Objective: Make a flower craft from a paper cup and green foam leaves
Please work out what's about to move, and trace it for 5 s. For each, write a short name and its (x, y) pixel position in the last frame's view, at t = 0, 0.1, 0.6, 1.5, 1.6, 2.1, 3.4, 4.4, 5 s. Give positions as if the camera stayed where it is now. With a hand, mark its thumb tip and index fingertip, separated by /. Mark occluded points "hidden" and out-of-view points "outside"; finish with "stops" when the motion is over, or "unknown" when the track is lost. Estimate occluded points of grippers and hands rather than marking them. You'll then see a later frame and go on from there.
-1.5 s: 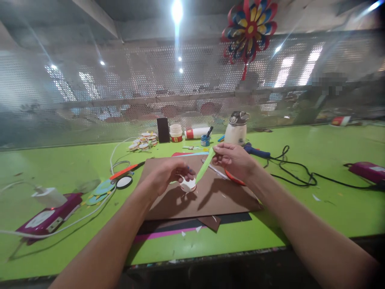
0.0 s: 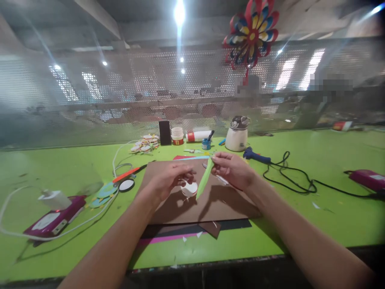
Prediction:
green foam leaf-shaped cutout: (205, 178) (199, 185) (187, 186) (187, 184) (188, 182) (195, 189) (208, 193) stops
left hand: (196, 168)/(197, 176) (199, 168)/(198, 176) (196, 172)/(189, 173) (191, 172)/(186, 176) (192, 172)/(186, 175) (201, 178)/(195, 180) unknown
right hand: (212, 159)/(214, 161) (206, 164)/(209, 166) (201, 164)/(201, 170) (198, 175)/(204, 183) (198, 174)/(204, 183) (198, 165)/(201, 176) (203, 180)/(203, 178) (216, 178)/(212, 180) unknown

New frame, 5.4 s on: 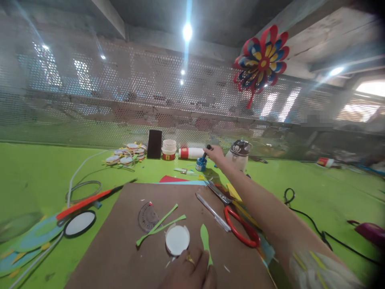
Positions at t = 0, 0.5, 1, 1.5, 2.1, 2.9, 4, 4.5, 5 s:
black marker with blue tip: (206, 152) (208, 153) (210, 154) (238, 188) (230, 229) (227, 234) stops
left hand: (206, 270)/(208, 270) (209, 272)/(207, 274) (212, 281)/(208, 274) outside outside/(213, 281) outside/(212, 288) outside/(217, 280) outside/(213, 287) outside/(215, 288)
right hand: (203, 149)/(205, 148) (204, 153)/(205, 152) (206, 152)/(207, 151) (240, 166)/(243, 179) (228, 214)/(230, 222) (224, 217)/(227, 224) (221, 218)/(223, 221) stops

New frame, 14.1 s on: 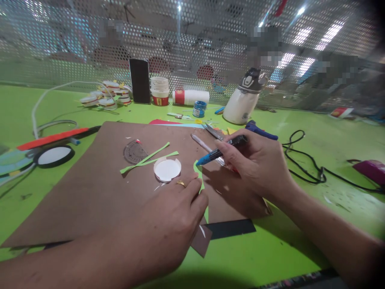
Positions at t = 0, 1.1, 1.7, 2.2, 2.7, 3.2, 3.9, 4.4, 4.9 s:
black marker with blue tip: (221, 150) (220, 151) (221, 151) (223, 151) (220, 152) (221, 151) (222, 152) (234, 145) (231, 145)
right hand: (219, 143)/(225, 152) (216, 143)/(220, 152) (215, 144)/(224, 155) (217, 142)/(227, 154) (214, 144)/(224, 157) (216, 142)/(229, 158) (218, 143)/(222, 150) (234, 135)/(234, 141) (222, 147)/(227, 146)

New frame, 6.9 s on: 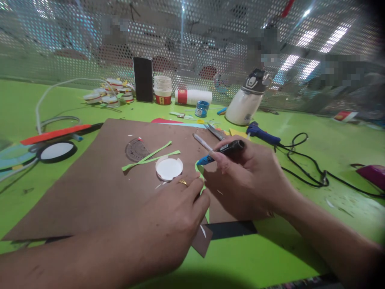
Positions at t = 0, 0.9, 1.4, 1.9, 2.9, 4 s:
black marker with blue tip: (221, 153) (248, 143) (229, 146) (226, 148) (225, 150) (250, 129)
left hand: (196, 214)/(204, 205) (195, 213)/(197, 212) (196, 214)/(208, 206) (196, 213)/(207, 205) (194, 215)/(199, 212) (200, 207)/(207, 198)
right hand: (214, 154)/(215, 157) (238, 131)/(244, 151) (222, 140)/(229, 158) (218, 143)/(225, 157) (215, 147)/(220, 155) (240, 123)/(239, 126)

